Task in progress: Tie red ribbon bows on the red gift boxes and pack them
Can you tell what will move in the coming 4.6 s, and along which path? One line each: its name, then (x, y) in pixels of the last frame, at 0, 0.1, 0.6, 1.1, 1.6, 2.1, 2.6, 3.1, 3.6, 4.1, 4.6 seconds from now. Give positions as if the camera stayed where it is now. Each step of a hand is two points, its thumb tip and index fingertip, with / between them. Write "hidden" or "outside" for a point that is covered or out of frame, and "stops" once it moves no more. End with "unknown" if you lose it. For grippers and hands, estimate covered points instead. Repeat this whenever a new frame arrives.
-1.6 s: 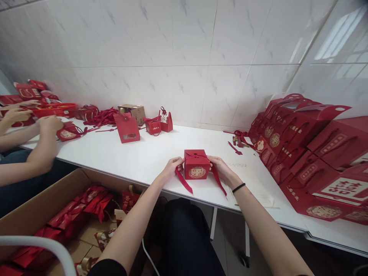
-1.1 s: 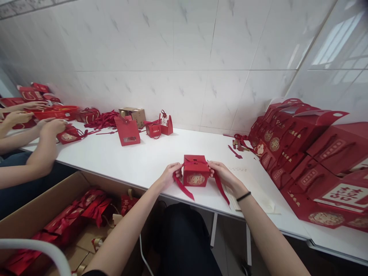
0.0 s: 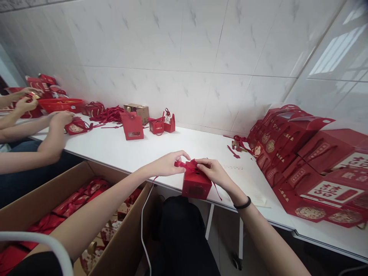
left hand: (187, 169)/(190, 164) (186, 169)/(189, 167) (194, 161)/(198, 166) (194, 158)/(195, 160) (197, 171)/(195, 173) (197, 165)/(200, 171) (196, 164)/(200, 164) (192, 161)/(196, 165) (192, 163)/(193, 168) (193, 168)/(195, 172) (189, 165)/(188, 170)
right hand: (196, 165)/(191, 165) (196, 165)/(191, 165) (197, 167)/(194, 165) (196, 166)/(200, 165) (197, 166)/(200, 167) (200, 165)/(201, 166) (202, 171)/(202, 171) (208, 169)/(205, 173) (210, 171)/(211, 175) (202, 172)/(208, 179) (203, 171)/(208, 179)

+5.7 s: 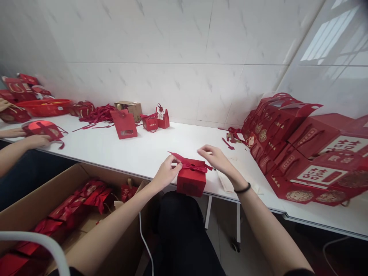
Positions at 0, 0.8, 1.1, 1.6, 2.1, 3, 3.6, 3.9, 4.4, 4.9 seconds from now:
red gift box with ribbon bow: (191, 178) (192, 177) (192, 176) (193, 177) (193, 176) (196, 171) stops
left hand: (181, 163)/(181, 164) (190, 165)/(192, 168) (192, 166)/(194, 167) (192, 166)/(194, 168) (192, 167)/(194, 168) (192, 168)/(194, 169) (193, 167)/(195, 168) (194, 167)/(195, 168) (187, 163)/(182, 170) (186, 165)/(181, 174)
right hand: (197, 152)/(198, 157) (195, 148)/(197, 154) (208, 174)/(210, 170) (207, 159)/(209, 166) (201, 150)/(201, 153) (185, 154)/(182, 154) (194, 144)/(194, 146) (202, 164)/(209, 174) (201, 166)/(208, 174) (203, 165)/(212, 174)

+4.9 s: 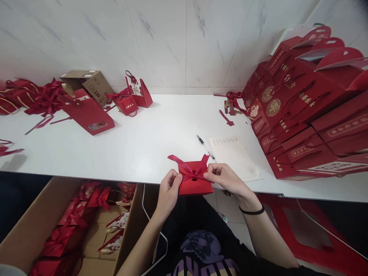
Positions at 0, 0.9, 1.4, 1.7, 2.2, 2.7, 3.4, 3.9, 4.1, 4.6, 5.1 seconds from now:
left hand: (180, 174)/(176, 184) (180, 176)/(176, 176) (194, 173)/(195, 176) (194, 174)/(195, 177) (194, 173)/(195, 177) (194, 173)/(196, 177) (183, 172)/(178, 181) (181, 172)/(181, 182) (181, 172)/(180, 181) (181, 171)/(179, 176) (197, 174)/(199, 174)
right hand: (201, 174)/(212, 180) (210, 167)/(212, 170) (204, 154)/(205, 158) (202, 153)/(203, 159) (200, 151)/(202, 159) (201, 147)/(203, 156) (204, 174)/(217, 185) (208, 170)/(218, 182) (208, 170)/(218, 181) (215, 162)/(216, 173) (202, 153)/(205, 159)

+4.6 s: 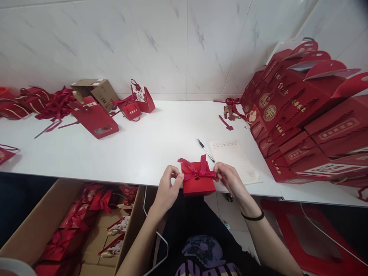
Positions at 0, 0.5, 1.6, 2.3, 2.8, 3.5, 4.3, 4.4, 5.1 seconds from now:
red gift box with ribbon bow: (198, 179) (198, 179) (199, 180) (200, 179) (200, 178) (173, 176) (132, 192) (133, 192) (134, 198)
clear pen with black grip: (206, 150) (206, 150) (206, 150) (206, 150) (206, 150) (206, 155) (197, 161) (207, 160) (215, 158)
left hand: (182, 173)/(180, 177) (198, 176)/(199, 175) (197, 174)/(198, 176) (197, 173)/(202, 170) (194, 173)/(196, 161) (165, 178)/(161, 160) (111, 198)/(133, 186) (111, 199)/(133, 187) (107, 202)/(137, 185)
right hand: (214, 164)/(216, 175) (202, 155)/(205, 161) (207, 151)/(209, 155) (208, 173)/(219, 184) (213, 168)/(219, 183) (208, 153)/(206, 148) (202, 159)/(202, 156) (205, 158)/(208, 154) (212, 153)/(209, 151)

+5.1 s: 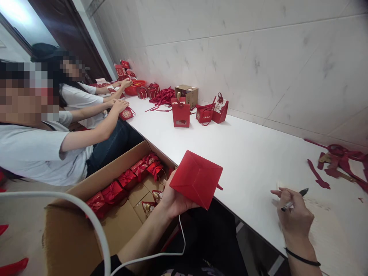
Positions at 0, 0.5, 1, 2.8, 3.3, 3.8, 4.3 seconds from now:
red gift box with ribbon bow: (197, 179) (190, 173) (138, 171) hidden hidden hidden hidden
clear pen with black grip: (294, 200) (295, 200) (293, 200) (327, 232) (338, 196) (335, 194) (332, 193)
left hand: (181, 169)/(201, 171) (173, 163)/(190, 164) (144, 177)/(138, 167) unknown
right hand: (285, 192)/(279, 189) (285, 193)/(279, 190) (282, 193)/(277, 191) (306, 223)/(297, 213) (301, 182)/(304, 190) (302, 188)/(311, 200) (301, 188)/(311, 200)

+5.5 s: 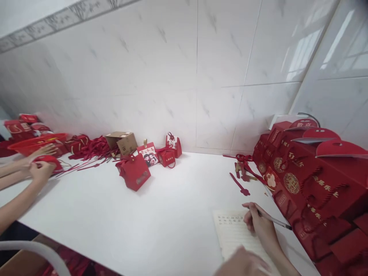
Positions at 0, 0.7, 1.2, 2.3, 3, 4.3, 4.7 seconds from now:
clear pen with black grip: (270, 219) (263, 216) (257, 222) (240, 195) (282, 240) (271, 259) (275, 265)
red gift box with tab handle: (136, 172) (139, 172) (190, 200) (225, 200) (226, 218) (230, 228) (231, 229)
left hand: (244, 267)/(247, 252) (132, 163)/(132, 164) (186, 185)/(185, 190) (219, 185)/(226, 182) (219, 186)/(222, 189) (216, 200)/(234, 180) (215, 200)/(233, 180)
right hand: (246, 202)/(244, 207) (246, 203)/(242, 208) (242, 206)/(239, 209) (220, 178)/(219, 174) (234, 188)/(238, 182) (238, 206)/(246, 221) (240, 209)/(250, 226)

